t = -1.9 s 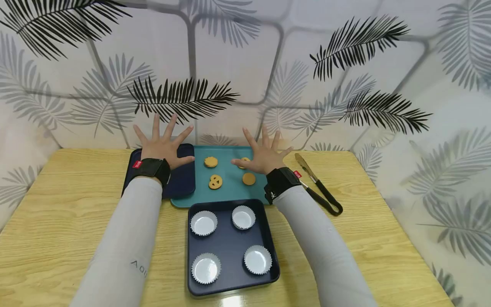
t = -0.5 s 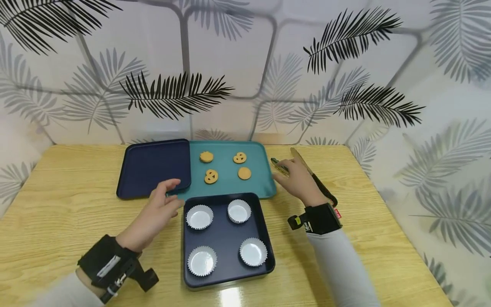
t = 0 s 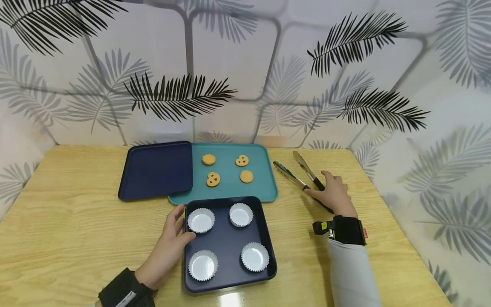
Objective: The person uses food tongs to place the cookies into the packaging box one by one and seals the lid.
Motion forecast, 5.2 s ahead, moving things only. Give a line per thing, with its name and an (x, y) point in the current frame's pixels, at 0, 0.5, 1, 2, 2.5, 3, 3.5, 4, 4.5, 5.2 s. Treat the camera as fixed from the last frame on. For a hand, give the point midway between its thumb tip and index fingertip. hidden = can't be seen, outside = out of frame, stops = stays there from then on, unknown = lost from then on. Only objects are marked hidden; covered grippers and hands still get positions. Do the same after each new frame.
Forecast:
metal tongs with black handles: (311, 181) (310, 180) (310, 179) (288, 175) (276, 186) (276, 187) (275, 186) (277, 178) (245, 206) (237, 215)
plain round cookie: (246, 177) (246, 177) (246, 177) (246, 177) (246, 177) (245, 178) (244, 179) (241, 165) (202, 206) (199, 219)
right hand: (309, 178) (307, 182) (307, 182) (288, 181) (281, 186) (281, 186) (280, 186) (281, 181) (256, 201) (248, 210)

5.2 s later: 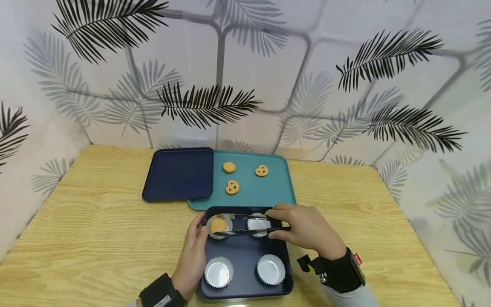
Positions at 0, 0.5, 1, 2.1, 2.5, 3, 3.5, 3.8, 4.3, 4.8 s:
metal tongs with black handles: (257, 224) (258, 223) (271, 213) (278, 195) (274, 196) (265, 197) (268, 196) (283, 190) (304, 209) (301, 217)
pretzel-shaped cookie: (232, 187) (232, 187) (232, 187) (232, 187) (232, 187) (231, 189) (235, 187) (246, 181) (260, 207) (257, 220)
right hand: (267, 220) (267, 219) (277, 210) (283, 194) (279, 195) (273, 195) (275, 195) (287, 191) (308, 203) (306, 210)

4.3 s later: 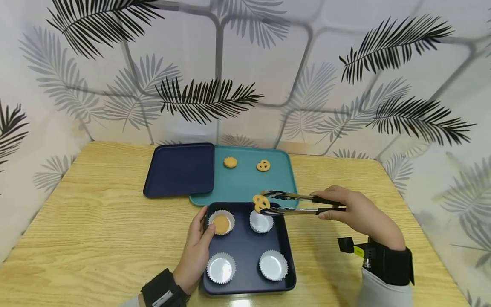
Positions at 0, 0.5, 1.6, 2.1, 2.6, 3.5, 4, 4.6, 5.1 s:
metal tongs with black handles: (305, 205) (303, 213) (302, 207) (300, 183) (297, 183) (289, 184) (293, 183) (289, 192) (282, 221)
pretzel-shaped cookie: (261, 203) (259, 216) (257, 224) stops
pretzel-shaped cookie: (263, 165) (263, 165) (263, 165) (263, 165) (263, 165) (262, 166) (263, 166) (245, 179) (233, 226)
right hand: (310, 199) (307, 206) (307, 202) (303, 185) (296, 184) (292, 184) (295, 183) (293, 190) (287, 214)

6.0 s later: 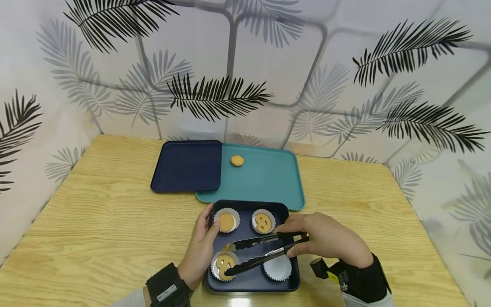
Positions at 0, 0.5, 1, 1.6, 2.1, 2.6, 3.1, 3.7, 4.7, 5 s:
metal tongs with black handles: (271, 246) (292, 199) (277, 171) (267, 167) (268, 165) (272, 165) (274, 165) (309, 199) (304, 249) (297, 250)
round swirl cookie: (237, 160) (237, 160) (237, 160) (237, 160) (238, 160) (244, 159) (245, 160) (268, 196) (262, 255) (262, 255)
right hand: (280, 234) (296, 196) (280, 171) (271, 167) (270, 167) (273, 167) (275, 167) (311, 196) (306, 245) (302, 245)

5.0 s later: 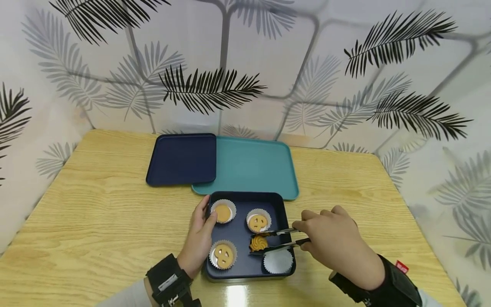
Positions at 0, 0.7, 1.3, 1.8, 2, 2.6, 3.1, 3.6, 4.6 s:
metal tongs with black handles: (292, 238) (322, 249) (317, 239) (314, 188) (313, 185) (308, 191) stops
round swirl cookie: (259, 244) (279, 252) (267, 264) stops
navy square box lid: (183, 159) (183, 159) (183, 159) (183, 159) (183, 159) (183, 159) (183, 159) (183, 160) (246, 202)
right hand: (296, 233) (322, 243) (318, 231) (312, 190) (310, 188) (305, 180) (281, 208) unknown

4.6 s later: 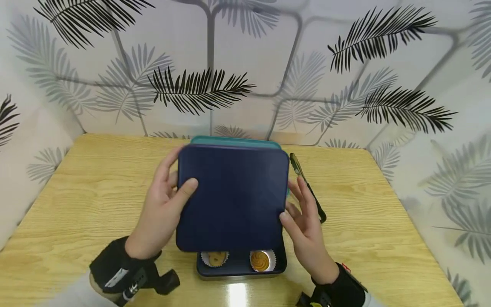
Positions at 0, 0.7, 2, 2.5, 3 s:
navy square box lid: (232, 198) (242, 234) (236, 229) stops
left hand: (195, 162) (213, 194) (214, 187) (214, 185) (211, 177)
right hand: (287, 194) (275, 210) (259, 215) (265, 209) (277, 192)

